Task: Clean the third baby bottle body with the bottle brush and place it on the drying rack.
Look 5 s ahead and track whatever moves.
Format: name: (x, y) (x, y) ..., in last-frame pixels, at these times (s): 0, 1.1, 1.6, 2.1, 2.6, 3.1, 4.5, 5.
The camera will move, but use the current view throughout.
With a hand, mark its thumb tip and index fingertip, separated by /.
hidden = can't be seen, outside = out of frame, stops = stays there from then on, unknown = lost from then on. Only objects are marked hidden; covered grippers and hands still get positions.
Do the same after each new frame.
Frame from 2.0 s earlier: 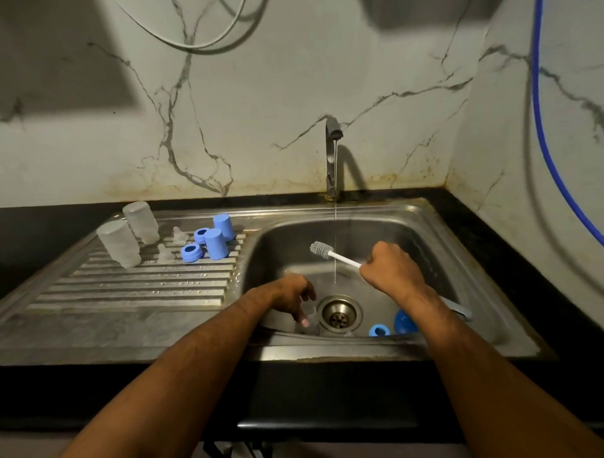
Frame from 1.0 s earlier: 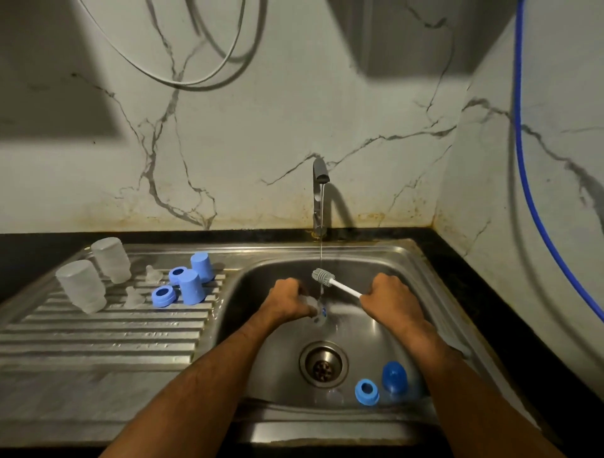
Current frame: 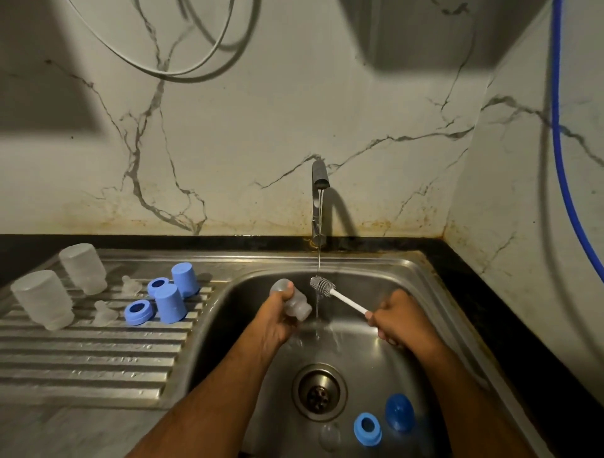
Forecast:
small clear baby bottle: (293, 299) (293, 292) (285, 288) (292, 286) (289, 278) (292, 291) (287, 283) (288, 284)
white bottle brush with grey bristles: (353, 304) (337, 310) (328, 307) (330, 304) (329, 299) (330, 314) (329, 302) (327, 304)
left hand: (297, 290)/(300, 294) (300, 281)/(286, 285) (289, 271)/(286, 282) (297, 271)/(287, 280) (293, 264)/(289, 274) (298, 274)/(286, 285) (290, 268)/(281, 279) (291, 268)/(283, 278)
right hand: (369, 315)/(375, 329) (341, 319)/(344, 315) (338, 314)/(337, 320) (342, 307)/(346, 309) (340, 306)/(336, 308) (339, 315)/(345, 324) (342, 305)/(341, 310) (340, 308)/(339, 312)

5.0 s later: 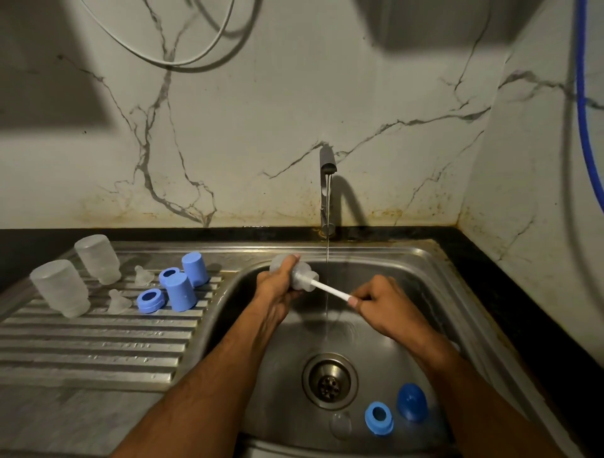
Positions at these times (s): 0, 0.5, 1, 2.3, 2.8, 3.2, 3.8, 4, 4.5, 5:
small clear baby bottle: (296, 273) (297, 278) (297, 281) (295, 275) (295, 278) (292, 278) (279, 277) (280, 278) (287, 279) (289, 272)
white bottle brush with grey bristles: (336, 293) (335, 301) (336, 304) (339, 294) (335, 301) (340, 297) (363, 296) (368, 294) (345, 301) (344, 300)
left hand: (300, 257)/(291, 268) (302, 264)/(290, 275) (302, 265)/(288, 276) (300, 259)/(285, 272) (300, 263)/(285, 274) (296, 260)/(285, 271) (282, 252)/(274, 272) (284, 259)/(280, 276) (295, 265)/(285, 273) (294, 258)/(289, 265)
right hand: (349, 296)/(348, 301) (347, 304)/(352, 314) (347, 306)/(354, 310) (351, 300)/(354, 307) (348, 306)/(350, 309) (354, 301)/(358, 316) (388, 305)/(393, 320) (392, 302)/(399, 317) (370, 309)/(368, 318) (372, 306)/(366, 320)

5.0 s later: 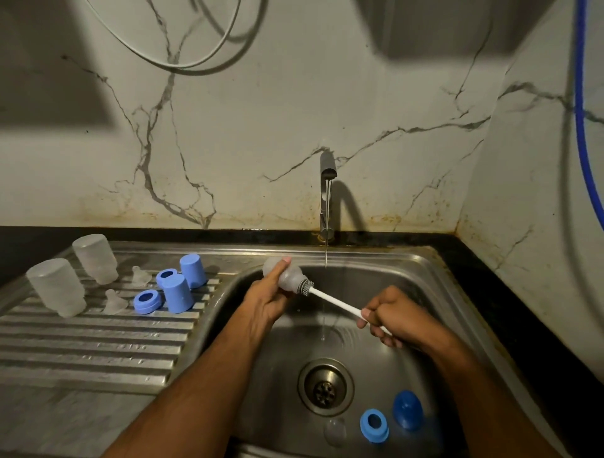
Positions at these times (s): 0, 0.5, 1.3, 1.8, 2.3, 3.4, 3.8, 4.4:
white bottle brush with grey bristles: (342, 305) (339, 309) (336, 304) (338, 306) (333, 305) (364, 297) (343, 305) (341, 295)
left hand: (293, 262)/(287, 268) (296, 266)/(288, 268) (297, 262)/(293, 266) (291, 265)/(285, 267) (292, 262)/(289, 267) (287, 264)/(273, 275) (291, 277)/(283, 276) (296, 269)/(284, 262)
right hand: (370, 312)/(363, 326) (362, 311)/(358, 327) (353, 311)/(361, 325) (360, 311)/(357, 323) (351, 313)/(355, 326) (388, 308)/(388, 320) (364, 313)/(367, 322) (354, 302)/(362, 307)

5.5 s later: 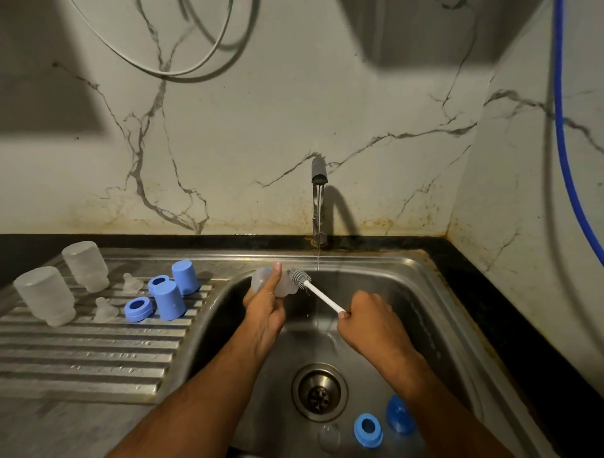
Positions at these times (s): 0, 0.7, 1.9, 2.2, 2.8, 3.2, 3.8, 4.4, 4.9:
small clear baby bottle: (276, 281) (285, 278) (288, 288) (289, 295) (281, 292) (293, 290) (282, 288) (277, 291) (282, 288)
white bottle brush with grey bristles: (328, 301) (329, 295) (341, 299) (351, 297) (318, 303) (323, 295) (319, 300) (319, 306) (331, 301)
left hand: (283, 267)/(279, 272) (295, 267)/(283, 263) (293, 274)/(288, 274) (282, 266)/(287, 282) (270, 257)/(279, 275) (287, 266)/(294, 280) (264, 260)/(282, 280) (270, 267)/(275, 279) (284, 267)/(277, 282)
right hand: (338, 308)/(347, 312) (339, 304)/(346, 310) (358, 306)/(367, 314) (372, 304)/(377, 313) (331, 314)/(337, 322) (334, 305)/(340, 310) (330, 310)/(337, 318) (330, 314)/(338, 322) (347, 310)/(354, 314)

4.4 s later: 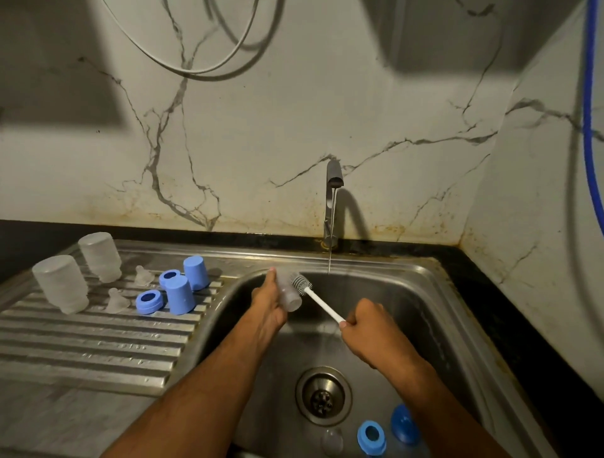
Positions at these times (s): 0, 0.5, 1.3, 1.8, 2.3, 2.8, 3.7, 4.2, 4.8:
small clear baby bottle: (286, 292) (290, 289) (291, 291) (292, 293) (286, 291) (288, 296) (283, 286) (295, 298) (304, 300)
white bottle brush with grey bristles: (328, 309) (342, 305) (329, 307) (331, 309) (329, 310) (326, 309) (330, 308) (354, 306) (338, 305)
left hand: (280, 267)/(284, 279) (293, 267)/(286, 283) (290, 269)/(295, 280) (284, 272)/(289, 281) (285, 270)/(294, 282) (281, 267)/(296, 280) (272, 267)/(289, 278) (296, 292)/(294, 287) (308, 304)/(310, 289)
right hand: (340, 318)/(347, 326) (358, 314)/(364, 320) (340, 318)/(347, 326) (343, 319)/(351, 325) (341, 321)/(348, 329) (338, 319)/(345, 322) (342, 319)/(350, 327) (375, 314)/(381, 323) (356, 313)/(364, 317)

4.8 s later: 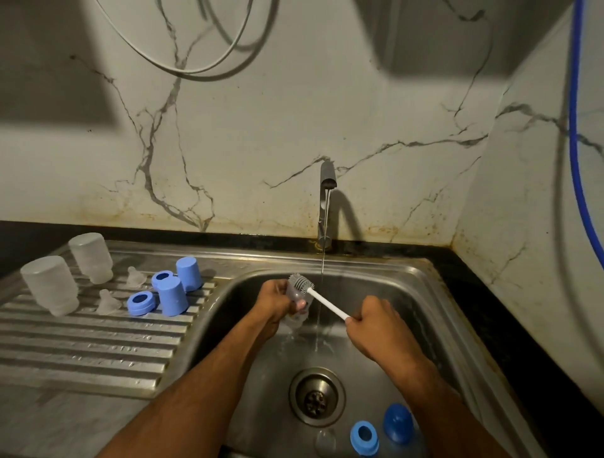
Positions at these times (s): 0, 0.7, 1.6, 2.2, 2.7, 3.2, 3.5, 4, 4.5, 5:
small clear baby bottle: (298, 300) (308, 307) (317, 303) (318, 300) (317, 300) (316, 310) (318, 302) (319, 315) (321, 306) (324, 295)
white bottle brush with grey bristles: (331, 306) (343, 303) (364, 298) stops
left hand: (302, 304)/(304, 289) (313, 305)/(314, 295) (332, 309)/(314, 286) (315, 290)/(307, 300) (325, 296)/(314, 300) (328, 321)/(314, 299) (329, 314)/(315, 291) (328, 321)/(316, 299) (330, 319)/(321, 297) (333, 313)/(322, 293)
right hand: (349, 314)/(357, 317) (366, 312)/(371, 318) (382, 313)/(382, 325) (379, 312)/(382, 326) stops

